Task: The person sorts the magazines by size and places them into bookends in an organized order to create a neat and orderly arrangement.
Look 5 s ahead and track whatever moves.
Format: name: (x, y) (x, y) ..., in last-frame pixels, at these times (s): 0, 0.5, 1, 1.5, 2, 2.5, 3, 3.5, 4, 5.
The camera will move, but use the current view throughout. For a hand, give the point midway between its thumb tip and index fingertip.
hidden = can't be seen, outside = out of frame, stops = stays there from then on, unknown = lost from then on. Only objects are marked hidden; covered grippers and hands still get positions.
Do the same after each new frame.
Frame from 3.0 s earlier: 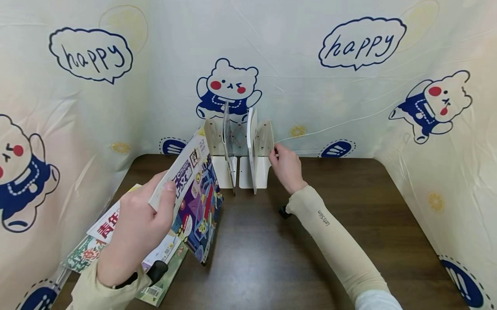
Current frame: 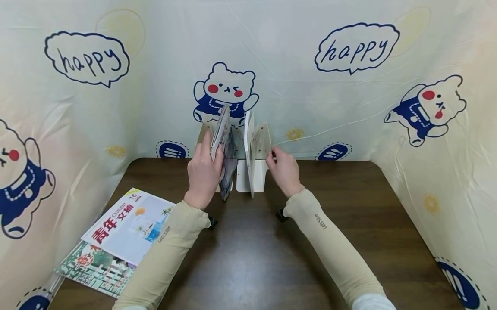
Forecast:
left hand: (207, 140) (209, 156) (213, 161) (212, 164) (214, 171) (212, 183) (197, 187) (171, 194) (140, 203) (89, 235)

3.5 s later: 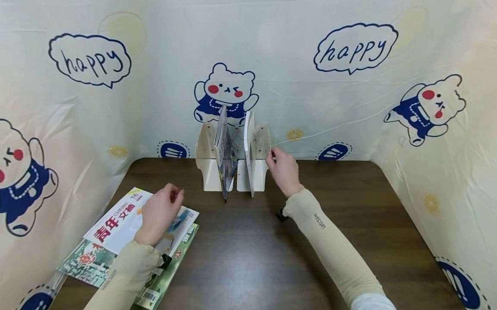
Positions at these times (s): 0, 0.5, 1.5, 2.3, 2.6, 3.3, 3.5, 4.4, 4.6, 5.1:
white magazine with red title: (135, 224) (135, 224) (135, 224) (146, 225) (145, 225) (149, 224) (153, 223) (162, 213) (161, 209) (165, 203)
left hand: (172, 194) (141, 202) (91, 233) (89, 239) (86, 236) (90, 221) (100, 217) (105, 199) (108, 194) (120, 197)

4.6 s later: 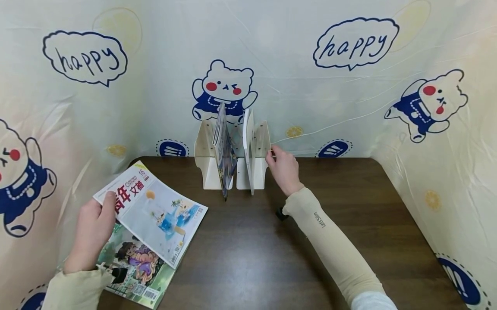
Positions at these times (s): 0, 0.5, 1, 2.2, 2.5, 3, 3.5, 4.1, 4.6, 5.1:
white magazine with red title: (153, 214) (158, 206) (164, 204) (212, 188) (219, 173) (227, 157) (232, 152) (229, 150) stops
left hand: (106, 193) (118, 196) (129, 198) (191, 177) (198, 163) (210, 149) (215, 144) (217, 144) (221, 146) (223, 164)

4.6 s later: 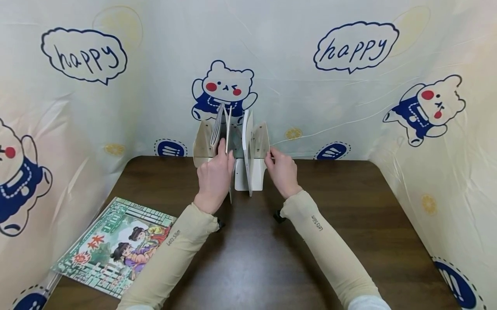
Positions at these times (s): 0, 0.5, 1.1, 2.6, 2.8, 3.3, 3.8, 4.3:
left hand: (220, 147) (222, 164) (214, 175) (209, 181) (209, 180) (209, 185) (185, 190) (150, 198)

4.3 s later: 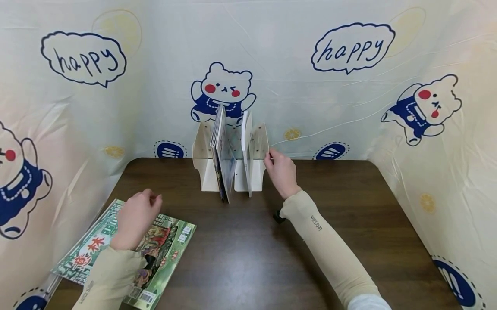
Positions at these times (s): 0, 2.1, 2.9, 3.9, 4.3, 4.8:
green illustrated magazine: (140, 254) (129, 250) (131, 250) (136, 239) (138, 234) (144, 223)
left hand: (150, 199) (66, 264) (50, 254) (54, 216) (56, 208) (63, 197)

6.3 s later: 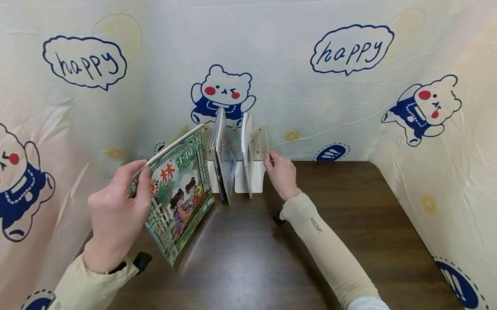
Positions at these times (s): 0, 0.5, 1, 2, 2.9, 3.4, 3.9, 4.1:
green illustrated magazine: (177, 191) (189, 186) (189, 188) (188, 190) (185, 192) (189, 191) (193, 178) (194, 175)
left hand: (136, 166) (153, 162) (156, 171) (167, 211) (168, 210) (173, 207) (178, 190) (181, 185)

